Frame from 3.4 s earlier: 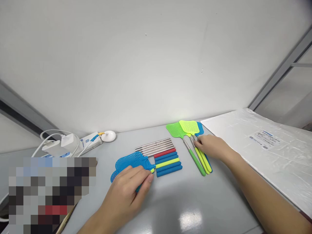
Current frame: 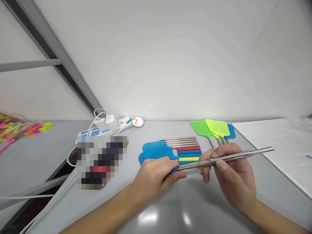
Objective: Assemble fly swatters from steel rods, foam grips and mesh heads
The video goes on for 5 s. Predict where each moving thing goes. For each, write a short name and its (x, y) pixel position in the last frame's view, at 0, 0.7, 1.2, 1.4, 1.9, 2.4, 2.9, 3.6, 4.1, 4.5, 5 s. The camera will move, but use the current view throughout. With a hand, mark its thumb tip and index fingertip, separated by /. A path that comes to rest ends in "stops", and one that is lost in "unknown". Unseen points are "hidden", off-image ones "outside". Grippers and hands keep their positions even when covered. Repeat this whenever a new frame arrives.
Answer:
telescopic steel rod: (226, 158) (211, 162) (192, 163) (183, 163) (183, 164) (181, 171) (174, 162) (121, 124) (104, 127) (121, 129) (186, 152)
blue foam grip: (173, 170) (167, 164) (162, 164) (160, 164) (154, 164) (160, 172) hidden hidden hidden hidden hidden
blue mesh swatter head: (155, 150) (155, 150) (155, 150) (155, 150) (155, 150) (155, 150) (155, 150) (155, 166) (157, 158) (182, 132) (222, 134)
left hand: (183, 175)/(179, 171) (177, 170)/(172, 165) (177, 169)/(168, 167) (175, 167)/(164, 164) (126, 127)/(160, 138) (134, 139)/(168, 154) (174, 165)/(163, 167) (138, 129)/(144, 133) (131, 134)/(140, 138) (139, 137)/(148, 141) (175, 163)/(178, 163)
right hand: (217, 160)/(218, 159) (206, 162)/(211, 163) (199, 164)/(197, 159) (196, 166)/(190, 161) (192, 167)/(195, 169) (187, 171)/(194, 181) (185, 163)/(181, 153) (147, 168)/(144, 147) (146, 149)/(149, 143) (184, 118)/(187, 124) (236, 130)/(231, 126)

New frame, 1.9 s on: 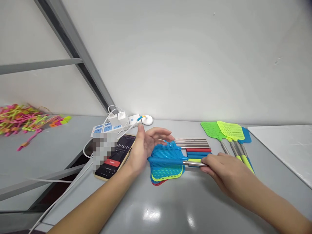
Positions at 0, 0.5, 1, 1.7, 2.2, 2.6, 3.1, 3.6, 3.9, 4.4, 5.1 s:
telescopic steel rod: (196, 164) (194, 172) (191, 160) (151, 117) (146, 118) (155, 122) (196, 153) (196, 156) (196, 155) (197, 157) (197, 167)
blue foam grip: (166, 161) (173, 169) hidden hidden hidden hidden hidden hidden hidden hidden hidden
blue mesh swatter head: (166, 157) (166, 157) (166, 157) (159, 166) (160, 158) (191, 133) (240, 136) (238, 138) (237, 138) (236, 138) (236, 146)
left hand: (140, 123)/(172, 136) (148, 135)/(180, 153) (185, 164)/(173, 165) (150, 126)/(155, 131) (143, 130)/(152, 135) (152, 134)/(159, 139) (185, 163)/(188, 163) (186, 165)/(188, 167) (186, 165)/(187, 166) (188, 166)/(186, 172) (192, 167)/(190, 185)
right hand: (203, 168)/(206, 171) (197, 172)/(205, 183) (196, 164)/(192, 153) (156, 165)/(154, 144) (156, 146)/(159, 141) (197, 118)/(199, 124) (256, 134)/(249, 129) (254, 139)/(247, 132) (253, 138)/(246, 132) (250, 139)/(245, 133) (218, 155)/(227, 174)

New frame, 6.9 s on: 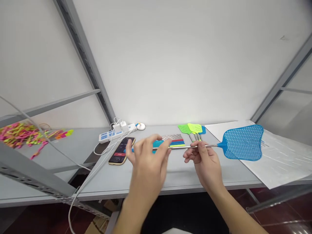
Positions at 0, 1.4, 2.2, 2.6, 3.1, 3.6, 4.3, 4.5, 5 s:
telescopic steel rod: (185, 147) (190, 166) (189, 171) (178, 169) (180, 166) (220, 169) (214, 169) (209, 170) (215, 174)
blue foam grip: (152, 149) (111, 170) (109, 169) (108, 164) (114, 164) (142, 164) (153, 176) (145, 174) (152, 177)
blue mesh swatter head: (242, 142) (244, 153) (257, 155) (269, 166) (263, 160) (288, 162) (259, 155) (254, 158) hidden
left hand: (163, 155)/(168, 150) (133, 160)/(135, 175) (126, 163)/(132, 177) (146, 160)/(151, 176) (132, 158)/(138, 171) (153, 160)/(160, 165) (155, 167)/(164, 174) (149, 166)/(159, 172) (155, 169)/(165, 177)
right hand: (201, 143)/(192, 146) (237, 158)/(233, 160) (215, 167)/(209, 170) (207, 167)/(201, 169) (232, 161)/(224, 162) (213, 166)/(205, 169) (200, 167)/(196, 170) (194, 171)/(190, 170) (182, 177)/(182, 175)

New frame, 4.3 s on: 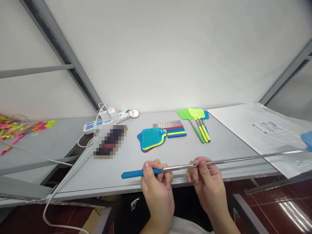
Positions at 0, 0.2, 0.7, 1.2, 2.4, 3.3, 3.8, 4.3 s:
telescopic steel rod: (224, 161) (219, 163) (229, 169) (226, 169) (200, 174) (175, 165) (185, 155) (198, 131)
blue foam grip: (141, 173) (130, 171) (139, 175) (134, 172) (140, 169) (138, 169) (156, 158) (193, 146)
blue mesh swatter head: (308, 140) (301, 145) hidden hidden (277, 180) (219, 160) (226, 149) (211, 97)
left hand: (144, 161)/(156, 169) (136, 160)/(150, 167) (144, 163)/(158, 173) (138, 161)/(150, 170) (144, 159)/(157, 169) (151, 160)/(166, 169) (155, 150)/(162, 150) (189, 159)/(190, 176)
right hand: (204, 158)/(199, 162) (196, 164)/(191, 163) (180, 173)/(181, 170) (185, 173)/(188, 171) (182, 179)/(183, 173) (197, 159)/(185, 151) (205, 151)/(199, 147) (188, 147)/(179, 143)

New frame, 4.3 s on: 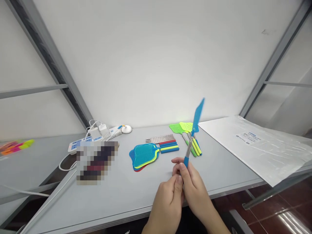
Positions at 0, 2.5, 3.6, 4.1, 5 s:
telescopic steel rod: (190, 146) (187, 138) stops
blue foam grip: (186, 162) (193, 147) stops
blue mesh swatter head: (198, 115) (179, 128) stops
telescopic steel rod: (159, 136) (170, 113) (182, 124) (190, 133) (186, 134)
blue foam grip: (170, 150) (172, 150) (174, 151) (166, 144) (166, 153)
left hand: (183, 176)/(185, 195) (165, 152)/(165, 153) (173, 160)/(172, 160) (167, 148)/(169, 144) (174, 151)/(176, 157)
right hand: (181, 163)/(173, 159) (168, 117)/(167, 116) unknown

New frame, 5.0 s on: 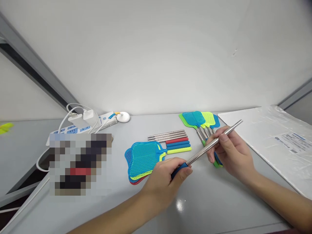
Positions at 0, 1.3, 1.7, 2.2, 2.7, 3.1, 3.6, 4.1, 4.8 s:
telescopic steel rod: (214, 142) (188, 165) (188, 166) (161, 114) (136, 109) (133, 107) (155, 123) (190, 159) (189, 155)
blue foam grip: (178, 170) (169, 167) (172, 169) (150, 129) (131, 121) (127, 122) (146, 145) hidden hidden
blue mesh swatter head: (145, 158) (145, 158) (145, 158) (145, 158) (131, 172) (135, 171) (197, 166) (204, 144) (210, 126)
left hand: (191, 168)/(192, 173) (154, 138)/(170, 150) (165, 146)/(175, 156) (149, 136)/(152, 129) (131, 123)/(132, 119) (128, 123)/(130, 118) (149, 141)/(156, 138) (185, 168)/(186, 176) (188, 162)/(187, 174)
right hand: (221, 135)/(216, 139) (193, 167)/(188, 168) (192, 167)/(188, 168) (184, 143)/(185, 120) (134, 185)/(129, 153) (143, 178)/(131, 152) (195, 163)/(193, 161) unknown

